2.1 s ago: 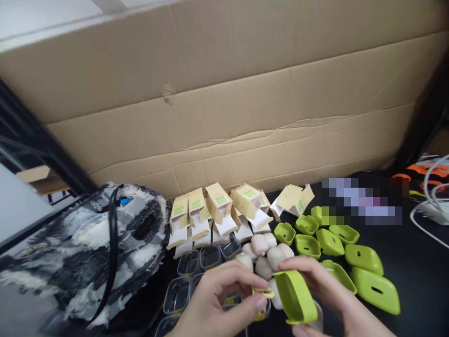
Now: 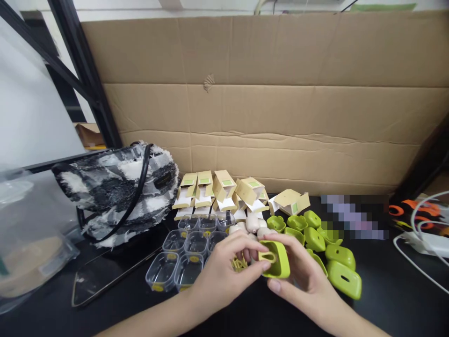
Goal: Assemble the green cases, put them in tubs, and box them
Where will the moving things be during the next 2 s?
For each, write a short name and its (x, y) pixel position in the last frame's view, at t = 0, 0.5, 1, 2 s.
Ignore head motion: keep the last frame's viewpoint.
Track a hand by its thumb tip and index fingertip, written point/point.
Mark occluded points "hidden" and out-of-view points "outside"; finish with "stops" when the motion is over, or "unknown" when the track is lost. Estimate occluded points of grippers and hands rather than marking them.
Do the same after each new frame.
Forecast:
green plastic case: (275, 259) (279, 276) (278, 275) (275, 282)
small yellow loop clip: (267, 256) (271, 270) (266, 271) (267, 278)
left hand: (266, 261)/(269, 258) (272, 277)/(275, 272) (266, 273)/(273, 274) (271, 286)/(275, 286)
right hand: (269, 281)/(268, 242) (269, 306)/(264, 252) (268, 302)/(264, 251) (265, 315)/(264, 256)

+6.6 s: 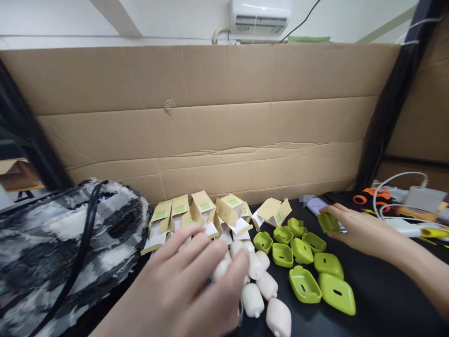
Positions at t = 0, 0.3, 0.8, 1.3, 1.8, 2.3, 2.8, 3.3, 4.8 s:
green plastic case: (328, 223) (336, 244) (339, 249) stops
green plastic case: (304, 285) (304, 285) (306, 288) (300, 270) (286, 282) (293, 294) (287, 305) (288, 302) (287, 309)
small yellow loop clip: hidden hidden hidden hidden hidden (241, 260) (260, 297) (250, 278) (250, 299)
left hand: (220, 269)/(239, 266) (220, 314)/(215, 316) (226, 295)/(225, 295) (238, 302)/(235, 299) (221, 286)/(225, 298) (244, 273)/(247, 254) (266, 306)/(265, 312) (256, 288)/(259, 277) (258, 284)/(259, 290)
right hand: (328, 229)/(320, 216) (338, 251)/(323, 240) (309, 302)/(306, 292) (302, 289)/(302, 287) (284, 298)/(275, 267) (283, 317)/(274, 269) (276, 330)/(270, 279) (279, 322)/(273, 278) (282, 335)/(271, 285)

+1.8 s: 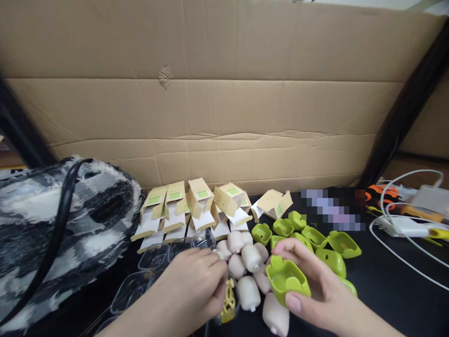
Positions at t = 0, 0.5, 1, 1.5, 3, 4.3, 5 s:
green plastic case: (288, 281) (295, 293) (288, 306) (288, 302) (288, 310) (286, 320) (282, 324)
small yellow loop clip: hidden (239, 255) (258, 295) (248, 275) (248, 299) (264, 314) (267, 331)
left hand: (214, 279)/(218, 292) (242, 269)/(246, 248) (265, 305)/(263, 311) (254, 285)/(259, 274) (259, 284)/(258, 289) (261, 309)/(263, 307) (269, 322)/(262, 323)
right hand: (287, 299)/(275, 263) (281, 315)/(275, 266) (273, 330)/(270, 276) (276, 321)/(274, 275) (279, 335)/(272, 284) outside/(269, 289) outside/(263, 300)

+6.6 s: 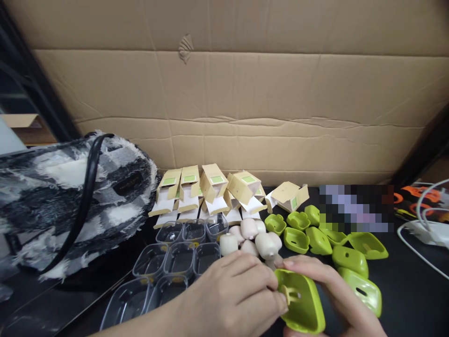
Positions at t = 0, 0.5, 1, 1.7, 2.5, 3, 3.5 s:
green plastic case: (300, 301) (296, 302) (297, 306) (295, 306) (306, 294) (312, 304) (319, 314)
small yellow loop clip: (289, 295) (287, 294) (288, 301) (286, 299) (301, 291) (304, 306) hidden
left hand: (282, 300)/(280, 313) (280, 299)/(279, 306) (278, 303)/(279, 317) (278, 299)/(275, 320) (285, 311)/(299, 291) (284, 303)/(303, 304) (304, 322)/(309, 305)
right hand: (286, 325)/(286, 273) (282, 325)/(281, 273) (282, 332)/(279, 276) (277, 329)/(278, 274) (284, 318)/(286, 257) unknown

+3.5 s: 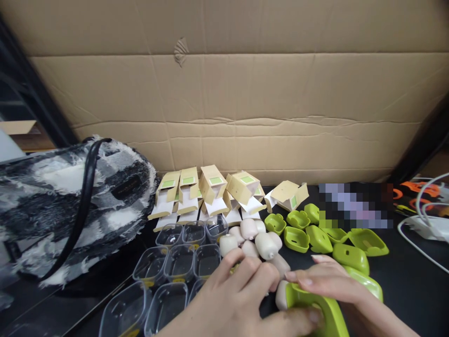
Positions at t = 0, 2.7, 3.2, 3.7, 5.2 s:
green plastic case: (319, 314) (376, 192) (385, 235) (407, 243) (407, 243)
green plastic case: (296, 240) (296, 240) (296, 240) (296, 240) (296, 255)
left hand: (304, 322)/(310, 304) (271, 283)/(292, 263) unknown
right hand: (311, 333)/(298, 282) (356, 204)/(363, 185) (369, 228)/(368, 225) (303, 239)/(299, 225) (305, 270)/(289, 236)

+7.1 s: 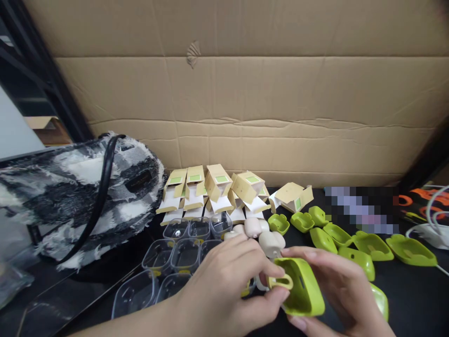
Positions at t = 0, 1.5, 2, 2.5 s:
green plastic case: (300, 286) hidden (303, 296) hidden
small yellow loop clip: (281, 282) hidden (298, 287) (290, 290)
left hand: (278, 285)/(279, 285) (294, 293)/(292, 313) (298, 292)/(294, 280) (295, 307)/(290, 311)

